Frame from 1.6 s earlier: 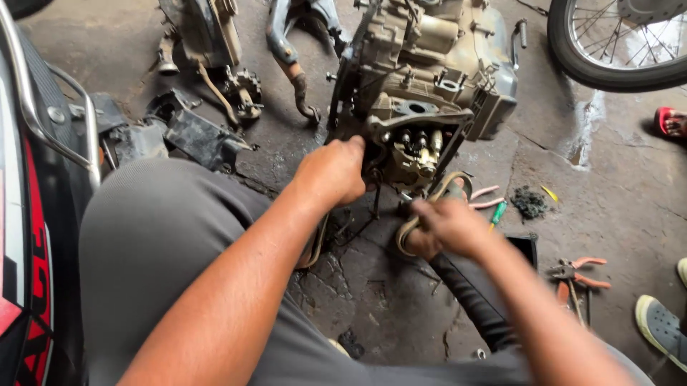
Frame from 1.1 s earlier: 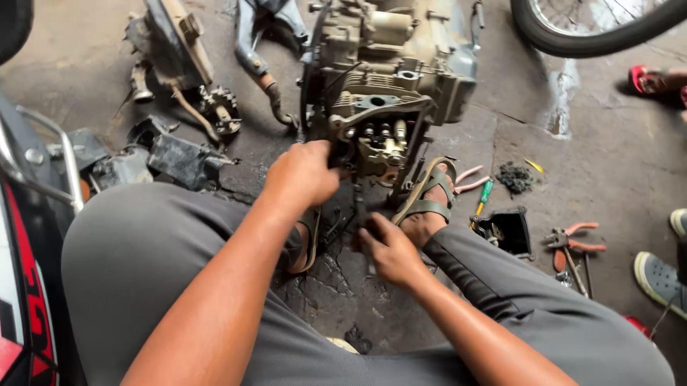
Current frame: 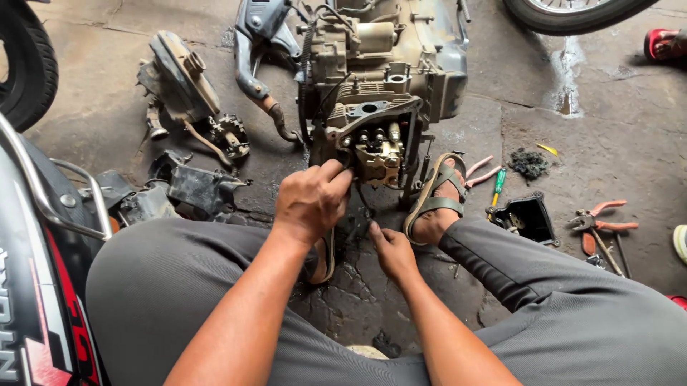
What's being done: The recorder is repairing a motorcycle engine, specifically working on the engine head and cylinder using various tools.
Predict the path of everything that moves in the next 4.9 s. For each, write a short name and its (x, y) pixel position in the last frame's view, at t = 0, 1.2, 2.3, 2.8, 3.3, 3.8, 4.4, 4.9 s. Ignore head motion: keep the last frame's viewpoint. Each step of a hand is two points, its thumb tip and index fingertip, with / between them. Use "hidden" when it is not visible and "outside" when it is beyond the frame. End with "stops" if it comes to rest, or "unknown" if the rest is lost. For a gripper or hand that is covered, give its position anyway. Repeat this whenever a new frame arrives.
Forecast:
steel offset ring spanner: (370, 214) (448, 153) (316, 47) (378, 140) (414, 194) (427, 167) (426, 146) (457, 156)
left hand: (337, 182)/(344, 177) (350, 178)/(340, 178) (352, 157)/(349, 139) unknown
right hand: (371, 224)/(375, 246) (447, 157)/(451, 163) (324, 143)/(341, 141) unknown

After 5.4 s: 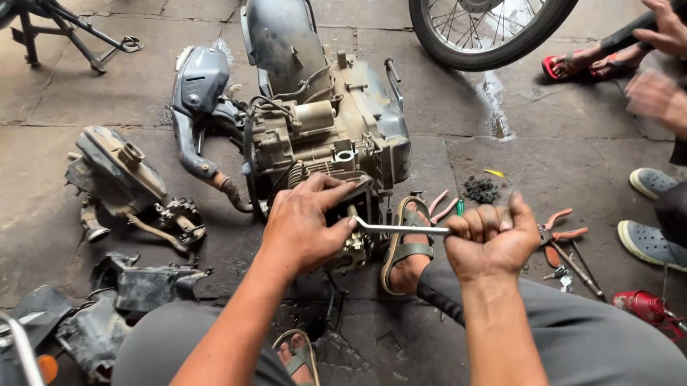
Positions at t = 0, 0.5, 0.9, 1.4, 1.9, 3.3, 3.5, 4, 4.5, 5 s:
steel offset ring spanner: (424, 229) (420, 224) (429, 226) (429, 221) (419, 222) (417, 187) (425, 191) (421, 217) (432, 229) (430, 206)
dusty scooter engine: (327, 145) (325, 131) (325, 140) (333, 143) (325, 133) (334, 143) (343, 140) (348, 139) (347, 139) (336, 137)
left hand: (351, 221)/(349, 185) (345, 218)/(344, 181) (392, 233)/(352, 161) (399, 211)/(350, 189) (400, 209)/(345, 179) (394, 197)/(362, 186) (395, 208)/(359, 177) (359, 220)/(359, 169) (382, 236)/(353, 178) (383, 209)/(351, 196)
right hand: (520, 196)/(505, 228) (493, 194)/(496, 221) (524, 202)/(501, 229) (541, 215)/(504, 217) (543, 208)/(495, 226) (464, 94)/(472, 134) (514, 115)/(474, 153) (497, 203)/(479, 216) (526, 216)/(501, 230) (361, 140)/(340, 145)

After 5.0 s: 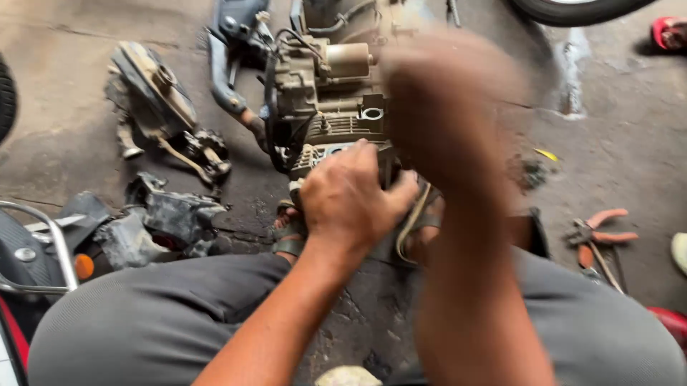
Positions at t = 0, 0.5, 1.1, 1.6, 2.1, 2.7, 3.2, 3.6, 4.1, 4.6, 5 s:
steel offset ring spanner: (443, 182) (445, 154) (433, 190) (441, 235) (427, 231) (442, 227) (444, 225) (452, 215) (444, 213) (444, 217) (441, 221)
dusty scooter engine: (349, 91) (351, 96) (350, 109) (359, 116) (370, 112) (367, 114) (363, 123) (361, 108) (356, 97) (371, 117) (386, 126)
left hand: (391, 178)/(358, 160) (365, 205)/(359, 137) (359, 194)/(359, 148) (372, 256)/(349, 151) (371, 224)/(333, 162) (354, 224)/(333, 165) (406, 233)/(372, 140) (415, 223)/(366, 137) (400, 197)/(362, 136) (402, 213)/(361, 145) (392, 252)/(383, 151)
right hand: (365, 93)/(341, 98) (591, 53)/(551, 99) (541, 166)/(495, 178) (554, 225)/(491, 220) (502, 233)/(476, 223) (525, 217)/(498, 222) (521, 202)/(495, 201) (590, 181)/(515, 194) (538, 162)/(511, 194) (507, 137)/(497, 171) (559, 173)/(506, 192)

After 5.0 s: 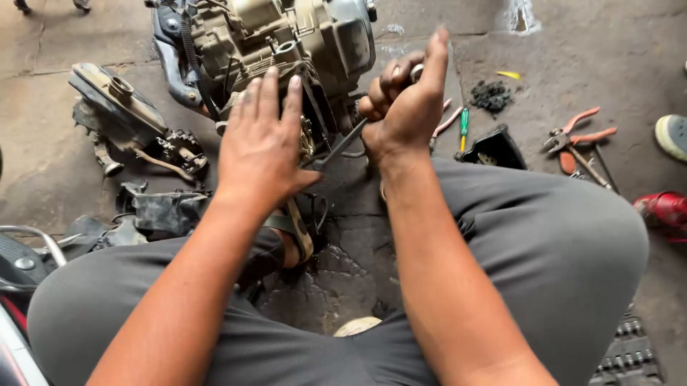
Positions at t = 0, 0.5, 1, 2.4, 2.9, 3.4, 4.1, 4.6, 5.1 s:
steel offset ring spanner: (360, 127) (376, 150) (374, 156) (386, 136) (360, 124) (359, 111) (372, 161) (367, 164) (373, 168)
dusty scooter engine: (279, 45) (286, 46) (284, 46) (280, 49) (280, 50) (277, 61) (280, 56) (274, 53) (280, 58)
left hand: (330, 175)/(287, 72) (315, 163)/(276, 77) (303, 159)/(263, 82) (350, 151)/(287, 50) (342, 133)/(286, 55) (343, 134)/(290, 57) (293, 164)/(247, 96) (309, 164)/(268, 82) (348, 161)/(328, 61)
right hand: (449, 43)/(408, 78) (440, 121)/(427, 134) (432, 143)/(423, 143) (491, 98)/(437, 112) (413, 62)/(417, 105) (445, 48)/(398, 82) (431, 147)/(421, 151) (432, 155)/(423, 160) (433, 148)/(424, 171)

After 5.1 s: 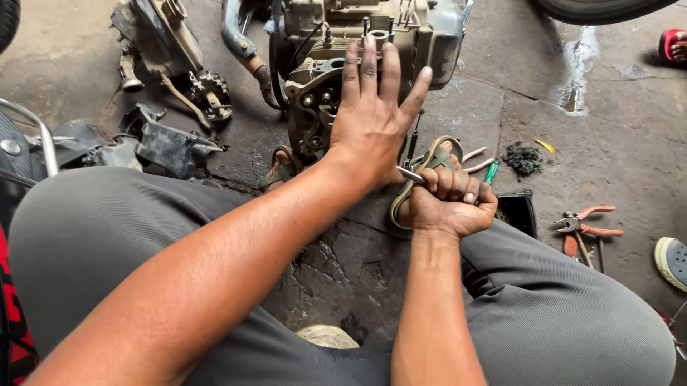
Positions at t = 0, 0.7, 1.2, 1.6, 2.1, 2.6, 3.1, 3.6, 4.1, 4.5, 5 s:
steel offset ring spanner: (419, 179) (411, 141) (411, 170) (390, 188) (433, 141) (388, 143) (374, 158) (358, 182) (349, 169) (331, 155) (306, 134)
dusty scooter engine: (370, 41) (358, 37) (362, 29) stops
left hand: (403, 164)/(427, 61) (391, 133)/(366, 100) (358, 147)/(371, 147) (363, 148)/(370, 148) (356, 151)/(376, 150) (357, 151)/(375, 152) (358, 151)/(370, 149) (361, 147)/(365, 146) (355, 158)/(359, 153) (289, 144)/(286, 140) (304, 144)/(294, 133)
right hand: (485, 181)/(468, 199) (511, 84)/(491, 118) (467, 179)/(458, 181) (417, 212)/(399, 211) (569, 125)/(520, 140) (403, 140)/(426, 143) (380, 168)/(384, 167) (367, 164)/(369, 167) (362, 178)/(364, 170) (299, 167)/(294, 164) (316, 160)/(309, 150)

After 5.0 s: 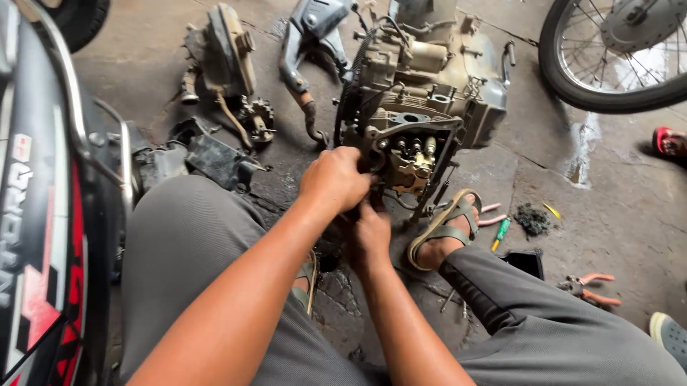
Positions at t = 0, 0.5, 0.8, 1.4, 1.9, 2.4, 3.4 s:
steel offset ring spanner: (384, 171) (367, 148) (371, 144) (379, 288) (420, 277) stops
left hand: (370, 177)/(359, 165) (367, 139)/(352, 138) (361, 131)/(356, 115) (371, 154)/(368, 147) (370, 157)/(385, 137) (370, 150)/(375, 138) (377, 138)/(373, 131)
right hand: (369, 191)/(361, 180) (366, 152)/(349, 141) (371, 151)/(350, 141) (366, 297)/(380, 300) (448, 155)/(449, 155) (415, 140)/(425, 146) (508, 194)/(509, 179)

